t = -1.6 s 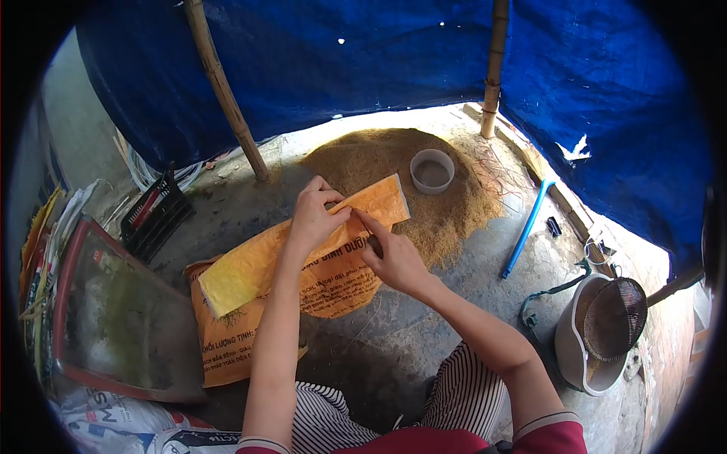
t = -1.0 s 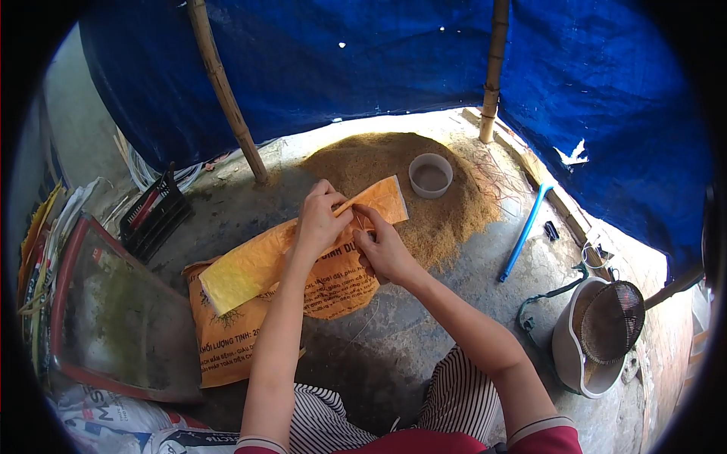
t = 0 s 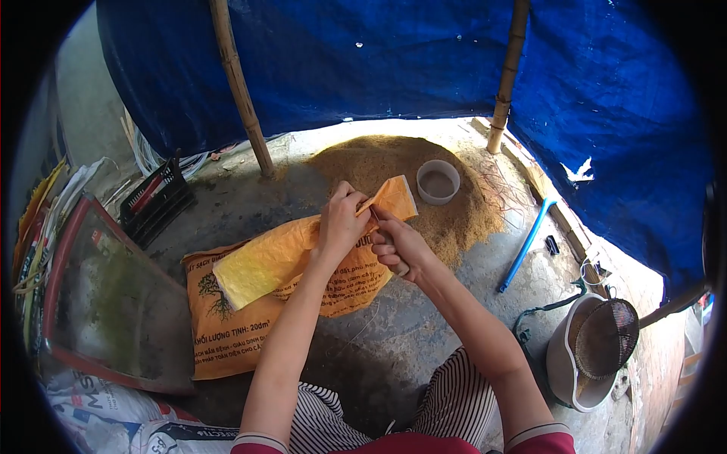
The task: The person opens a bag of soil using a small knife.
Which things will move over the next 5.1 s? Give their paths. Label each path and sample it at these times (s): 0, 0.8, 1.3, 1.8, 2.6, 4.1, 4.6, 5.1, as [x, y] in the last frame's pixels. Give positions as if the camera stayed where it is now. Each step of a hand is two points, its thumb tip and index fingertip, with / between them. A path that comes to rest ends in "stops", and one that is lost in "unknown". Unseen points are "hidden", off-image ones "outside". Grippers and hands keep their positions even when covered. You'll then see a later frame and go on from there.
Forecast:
thin white thread: hidden hidden hidden hidden hidden [371, 218] [360, 195] [359, 201]
left hand: [367, 208]/[363, 200] [363, 197]/[356, 202] [368, 195]/[361, 200] [363, 203]/[355, 204] [356, 207]/[344, 197] [364, 203]/[362, 199] [359, 199]/[354, 196] [357, 201]/[358, 201]
right hand: [381, 221]/[369, 209] [371, 237]/[368, 213] [380, 230]/[370, 209] [380, 230]/[364, 208] [384, 233]/[378, 199] [389, 248]/[387, 216] [368, 231]/[381, 231] [377, 225]/[390, 226]

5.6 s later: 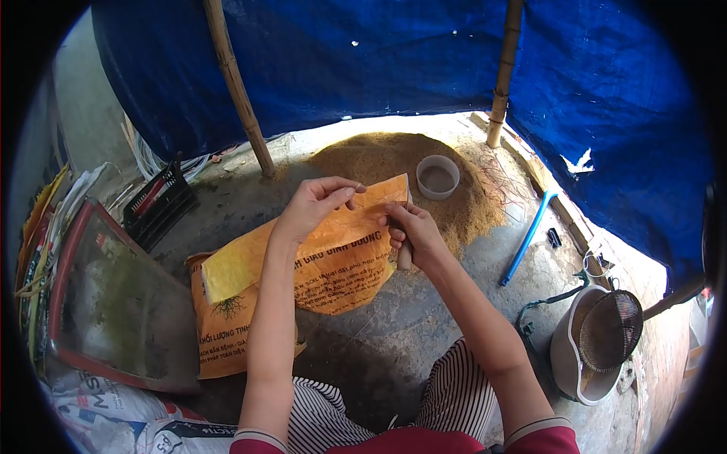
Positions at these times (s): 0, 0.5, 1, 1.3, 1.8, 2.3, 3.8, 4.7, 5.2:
small wooden-handled awl-like knife: [403, 241] [401, 225] [409, 221] [422, 210] [483, 215] [439, 199] [615, 195] [429, 224] [423, 225]
thin white thread: [369, 200] [378, 213] [378, 202] [365, 192] [372, 206] [382, 181] hidden [381, 214] [339, 201]
left hand: [352, 191]/[363, 187] [373, 216]/[377, 203] [367, 206]/[365, 206] [344, 190]/[345, 193] [336, 175]/[342, 177] [367, 175]/[367, 174] [388, 220]/[399, 208] [380, 170]/[376, 188] [330, 195]/[325, 202]
right hand: [388, 205]/[385, 211] [382, 208]/[379, 214] [394, 212]/[394, 216] [395, 195]/[395, 185] [453, 181]/[443, 178] [402, 184]/[402, 191] [617, 141]/[602, 134] [402, 199]/[406, 188] [403, 203]/[403, 211]

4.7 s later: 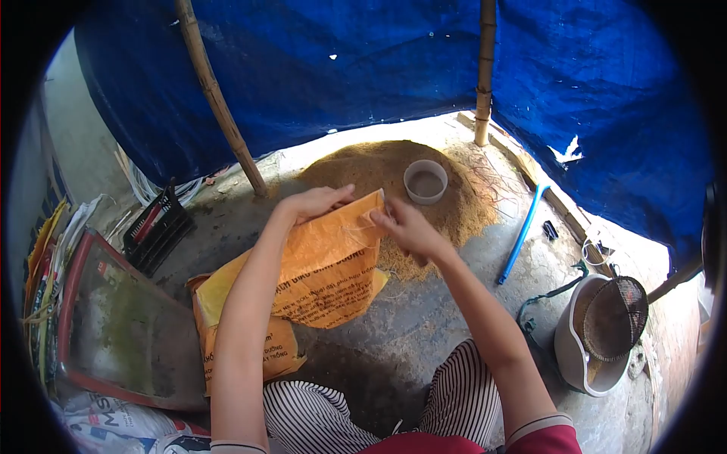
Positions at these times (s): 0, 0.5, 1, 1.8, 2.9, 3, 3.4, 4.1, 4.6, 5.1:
small wooden-handled awl-like knife: [407, 233] [402, 234] [396, 233] hidden [359, 197] [354, 201] [324, 187] [312, 184] [310, 183] [325, 185]
thin white thread: [358, 227] [317, 218] [279, 227] hidden [313, 203] [311, 202] [323, 208] [344, 219] [344, 219] [333, 217]
left hand: [354, 184]/[354, 202] [310, 213]/[305, 219] [269, 212]/[262, 202] [320, 215]/[321, 219] [327, 220]/[322, 202] [327, 217]/[323, 200] [332, 211]/[325, 213] [317, 200]/[313, 212] [315, 201]/[313, 207] [321, 214]/[316, 215]
right hand: [376, 211]/[382, 199] [379, 215]/[381, 222] [375, 214]/[378, 219] [359, 219]/[363, 190] [343, 206]/[349, 176] [345, 198]/[350, 167] [342, 179]/[362, 146] [480, 415]/[460, 380] [424, 246]/[408, 199] [306, 194]/[316, 197]

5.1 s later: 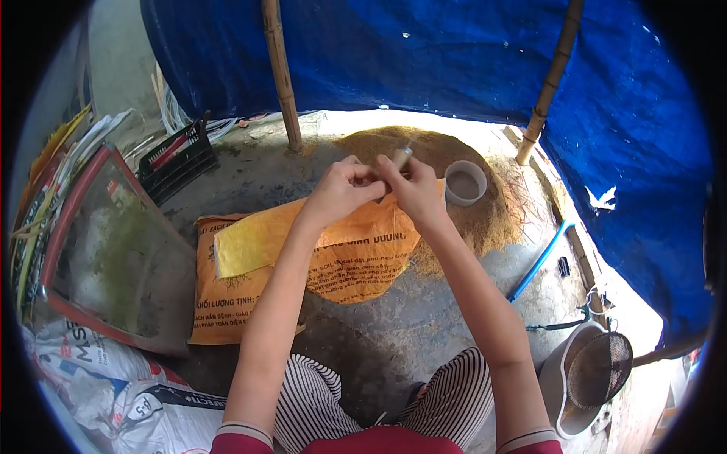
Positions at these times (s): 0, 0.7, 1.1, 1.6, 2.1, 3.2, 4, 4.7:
small wooden-handled awl-like knife: [401, 159] [437, 178] [443, 175] [440, 173] [441, 177] [447, 180] [419, 200] [435, 193]
thin white thread: [398, 194] [382, 187] [323, 169] hidden hidden hidden hidden hidden
left hand: [391, 188]/[380, 186] [364, 183]/[356, 184] [284, 162]/[280, 163] [385, 212]/[392, 205] [361, 207]/[361, 201] [388, 191]/[382, 178] [331, 198]/[329, 186] [321, 206]/[322, 188]
right hand: [381, 162]/[385, 168] [429, 193]/[436, 186] [433, 188]/[438, 181] [427, 181]/[435, 180] [428, 183]/[435, 186] [434, 182]/[437, 181] [410, 207]/[420, 173] [424, 194]/[430, 188]

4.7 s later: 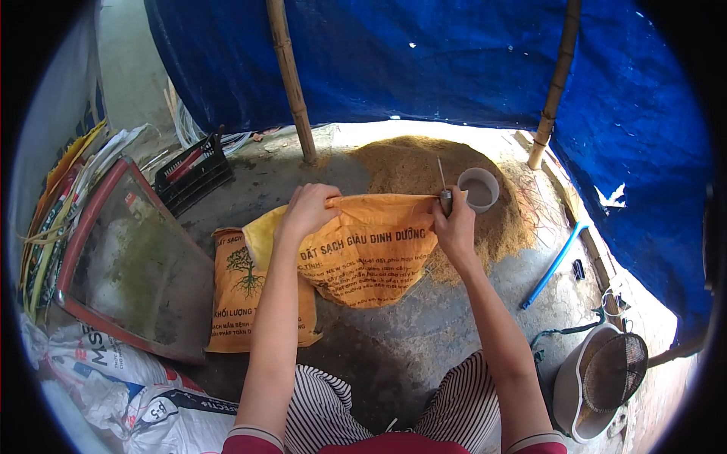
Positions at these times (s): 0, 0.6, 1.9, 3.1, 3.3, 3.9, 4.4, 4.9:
orange woven soil sack: [354, 246] [359, 241] [355, 245] [356, 249] [355, 249] [371, 246] stops
small wooden-handled awl-like knife: [445, 200] [455, 184] [456, 189] [452, 192] [451, 191] [423, 233] [410, 237] [407, 236]
left hand: [336, 216]/[336, 199] [267, 202]/[264, 213] [258, 201]/[253, 180] [290, 203]/[290, 192] [345, 200]/[343, 174] [392, 194]/[385, 184] stops
right hand: [435, 202]/[441, 195] [445, 184]/[453, 186] [446, 192]/[454, 195] [443, 199]/[448, 195] [442, 197]/[448, 193] [411, 235]/[413, 221] [398, 234]/[396, 243] [396, 231]/[392, 239]

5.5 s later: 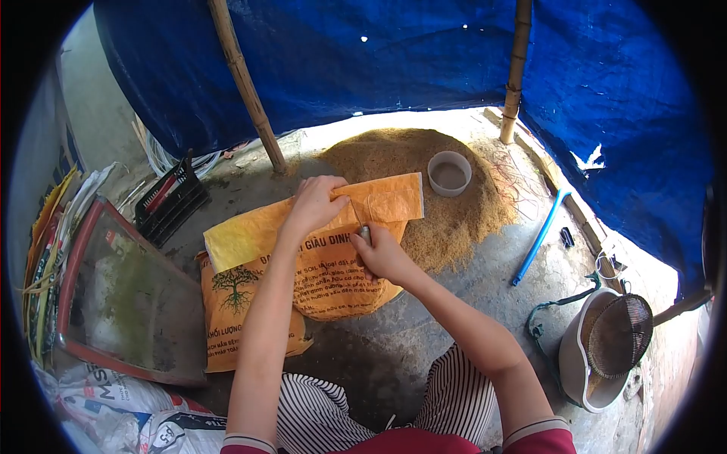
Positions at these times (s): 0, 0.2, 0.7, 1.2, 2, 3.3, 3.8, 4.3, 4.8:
orange woven soil sack: [333, 244] [334, 247] [331, 246] [330, 245] [321, 255] [336, 250] [329, 253] stops
small wooden-handled awl-like knife: [365, 235] [364, 232] [365, 226] [358, 220] [361, 238] stops
left hand: [348, 199]/[346, 189] [346, 198]/[345, 192] [345, 196]/[347, 190] [341, 194]/[343, 191] [341, 202]/[343, 194] [369, 162]/[372, 204] [340, 183]/[338, 184] [331, 193]/[330, 191] [351, 179]/[350, 175]
right hand: [350, 235]/[353, 242] [355, 230]/[358, 237] [352, 227]/[358, 237] [350, 215]/[355, 231] [345, 210]/[340, 220] [354, 249]/[360, 242] [356, 249]/[364, 235] [353, 245]/[355, 244] [353, 245]/[358, 238]

